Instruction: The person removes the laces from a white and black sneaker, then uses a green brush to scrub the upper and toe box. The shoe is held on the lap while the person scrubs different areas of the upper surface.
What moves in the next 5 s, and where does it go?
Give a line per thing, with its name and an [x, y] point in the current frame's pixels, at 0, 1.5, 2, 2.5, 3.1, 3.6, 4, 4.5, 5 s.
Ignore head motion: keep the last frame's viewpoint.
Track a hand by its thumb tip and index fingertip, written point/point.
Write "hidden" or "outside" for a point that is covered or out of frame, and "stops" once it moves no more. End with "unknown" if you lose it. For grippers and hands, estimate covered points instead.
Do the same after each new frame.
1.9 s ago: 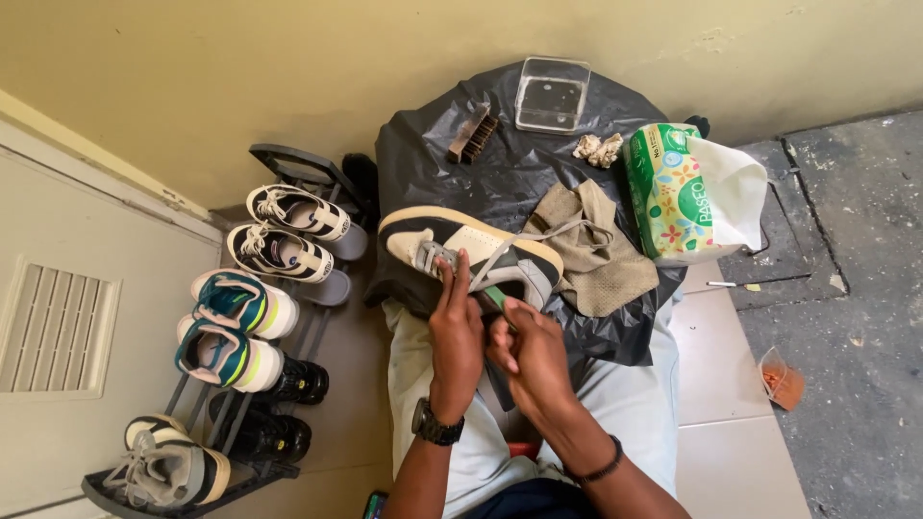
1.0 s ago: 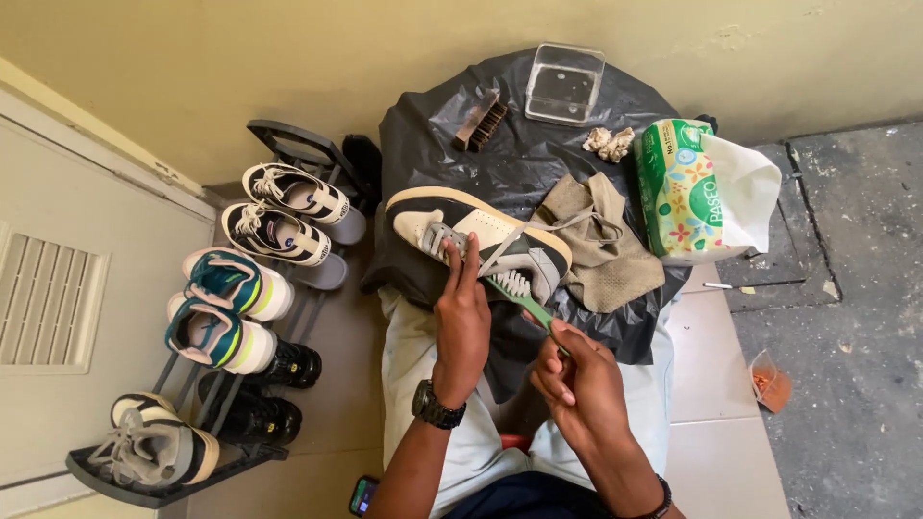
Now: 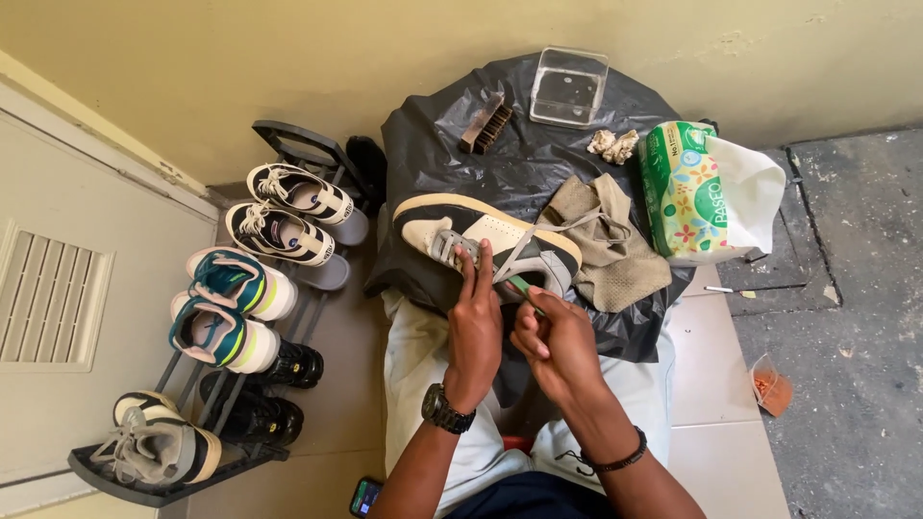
white and black sneaker with gray laces: [486, 245] [490, 245] [488, 244] [492, 242] [494, 239] [472, 233] [462, 201] [473, 212] [481, 197]
green scrub brush: [525, 290] [499, 315] [503, 306] [516, 313] [512, 308] [508, 311] [499, 289] [524, 294] [536, 296]
left hand: [492, 292]/[490, 240] [482, 290]/[484, 240] [479, 287]/[481, 243] [482, 280]/[484, 237] [481, 281]/[483, 239] [474, 279]/[482, 238] [486, 258]/[504, 224] [503, 276]/[521, 245] [526, 276]/[534, 252]
right hand: [531, 292]/[519, 290] [497, 318]/[490, 284] [538, 367]/[515, 314] [557, 378]/[528, 324] [554, 376]/[521, 313] [504, 330]/[497, 296] [510, 300]/[501, 265] [530, 315]/[522, 282] [530, 297]/[522, 265]

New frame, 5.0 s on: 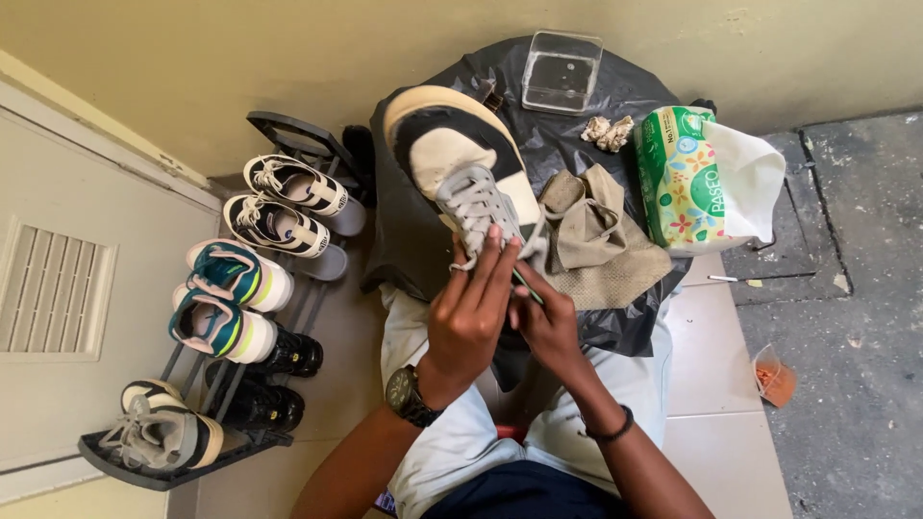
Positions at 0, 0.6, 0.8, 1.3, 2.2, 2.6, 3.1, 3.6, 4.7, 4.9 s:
white and black sneaker with gray laces: [464, 187] [485, 195] [489, 213] [487, 227] [509, 220] [502, 206] [499, 196] [485, 184] [482, 191] [481, 193]
green scrub brush: [526, 287] hidden hidden hidden [519, 286] [516, 281] [513, 275] [509, 268] [504, 264] [517, 266]
left hand: [512, 268]/[518, 243] [495, 261]/[519, 241] [513, 288]/[517, 260] [485, 170]/[476, 148] [524, 131]/[507, 136] [523, 123]/[514, 112] [525, 93]/[514, 101] [488, 76]/[480, 90] [471, 84]/[464, 99] [472, 90]/[464, 98]
right hand: [520, 288]/[513, 255] [498, 269]/[497, 241] [503, 280]/[506, 276] [510, 286]/[508, 264] [524, 329]/[523, 298] [520, 283]/[517, 258] [523, 270]/[521, 246] [514, 309]/[512, 280] [519, 301]/[513, 273] [531, 300]/[522, 274]

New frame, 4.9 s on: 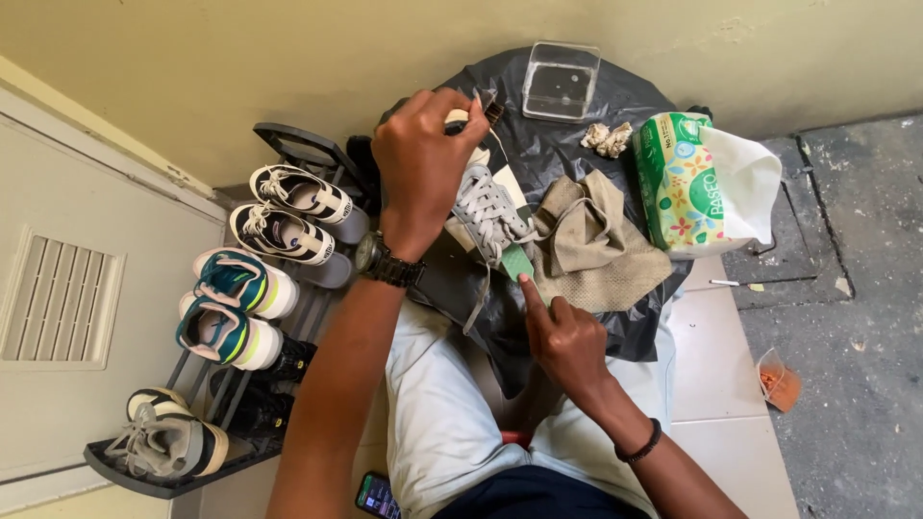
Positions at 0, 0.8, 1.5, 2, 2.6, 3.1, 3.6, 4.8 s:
white and black sneaker with gray laces: [483, 199] [490, 209] [476, 212] [474, 215] [464, 239] [453, 263] [470, 257] [499, 214]
green scrub brush: [519, 271] [508, 274] [505, 262] [503, 267] [570, 290] [496, 264] [491, 184] [509, 230]
left hand: [473, 100]/[466, 108] [484, 114]/[476, 122] [452, 115]/[453, 123] [428, 138]/[427, 143] [390, 186]/[396, 203] [372, 250]/[375, 250] [455, 314]/[448, 315] [487, 198]/[493, 214]
right hand: [533, 304]/[524, 279] [523, 287]/[510, 267] [512, 260]/[496, 244] [511, 268]/[494, 255] [595, 311]/[574, 295] [475, 290]/[490, 291] [483, 217]/[491, 220] [483, 245]/[504, 252]

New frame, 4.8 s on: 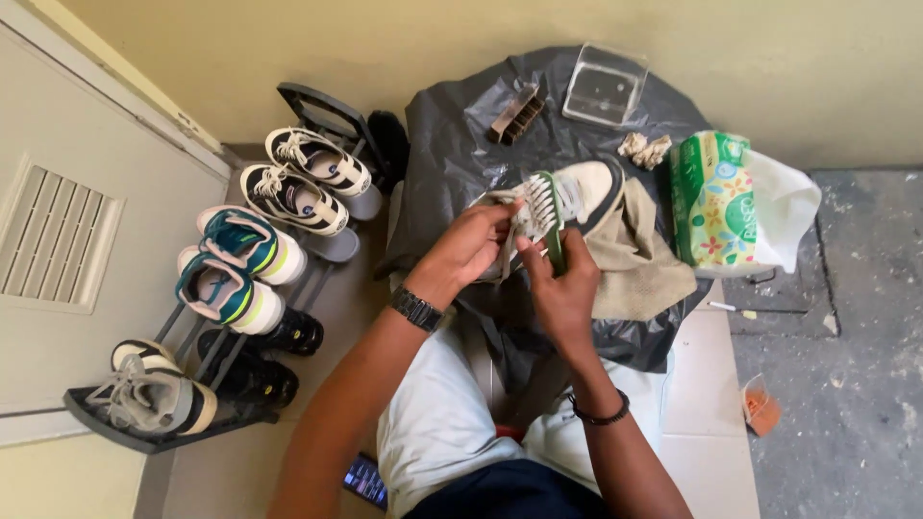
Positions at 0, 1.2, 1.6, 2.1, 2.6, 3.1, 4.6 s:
white and black sneaker with gray laces: [541, 211] [520, 203] [517, 199] [516, 202] [517, 203] [510, 207] [516, 226]
green scrub brush: [548, 228] [562, 215] [568, 199] [624, 81] [620, 70] [540, 179] [527, 230]
left hand: [532, 192]/[534, 210] [502, 211]/[501, 202] [520, 223]/[514, 194] [527, 228]/[522, 192] [532, 226]/[532, 207] [551, 208]/[542, 197] [493, 206]/[506, 210]
right hand: [520, 239]/[539, 250] [536, 241]/[531, 247] [562, 221]/[559, 218] [636, 104]/[632, 82] [636, 96]/[628, 85] [554, 210]/[537, 200] [535, 272]/[535, 241]

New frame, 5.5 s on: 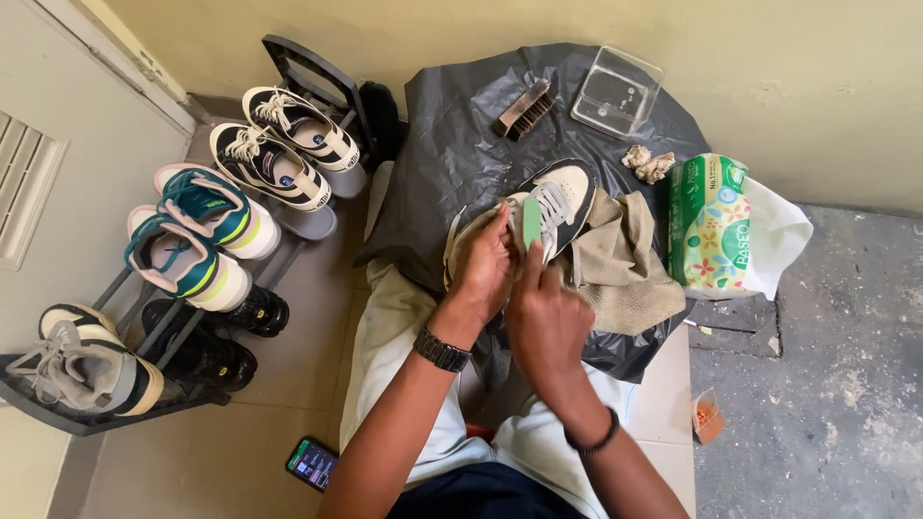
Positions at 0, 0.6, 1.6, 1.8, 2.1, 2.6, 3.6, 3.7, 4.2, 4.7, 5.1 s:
white and black sneaker with gray laces: [525, 223] [522, 221] [511, 215] [517, 218] [517, 219] [508, 216] stops
green scrub brush: [532, 234] [528, 240] [535, 187] [540, 213] [547, 209] [538, 235] [545, 176] [539, 167] [546, 202] [537, 250] [541, 175]
left hand: [510, 198]/[537, 214] [505, 199]/[527, 205] [508, 189]/[530, 207] [503, 195]/[515, 213] [509, 195]/[525, 210] [497, 184]/[518, 206] [498, 195]/[506, 228] [495, 196]/[506, 222] [499, 193]/[516, 205] [496, 195]/[517, 207] [491, 196]/[507, 223]
right hand: [529, 283]/[538, 244] [531, 301]/[536, 251] [530, 226]/[541, 208] [529, 262]/[540, 233] [549, 254]/[553, 220] [543, 274]/[539, 251] [549, 215]/[549, 186] [545, 205]/[545, 178] [557, 242]/[553, 212] [546, 299]/[537, 268] [542, 216]/[544, 187]

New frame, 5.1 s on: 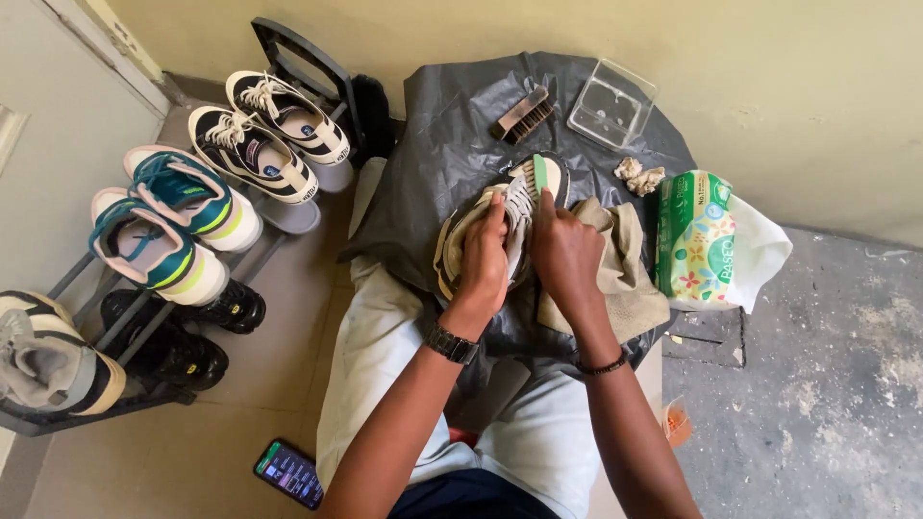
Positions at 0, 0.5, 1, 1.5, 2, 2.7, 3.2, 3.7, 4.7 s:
white and black sneaker with gray laces: [511, 222] [516, 219] [528, 214] [527, 211] [523, 217] [520, 240] [512, 236] [527, 244] [509, 244]
green scrub brush: [541, 182] [535, 204] [536, 236] [530, 198] [524, 196] [525, 211] [523, 220] [524, 262] [532, 214]
left hand: [494, 200]/[508, 228] [497, 197]/[511, 224] [510, 187]/[532, 209] [505, 194]/[516, 209] [496, 200]/[509, 218] [510, 191]/[500, 202] [503, 194]/[501, 203] [506, 203]/[523, 213] [500, 205]/[494, 213]
right hand: [540, 222]/[543, 194] [545, 242]/[540, 214] [551, 281]/[540, 251] [527, 238]/[534, 221] [524, 245]/[529, 208] [524, 255]/[527, 227] [523, 269]/[528, 232] [520, 319]/[529, 279] [526, 257]/[532, 230]

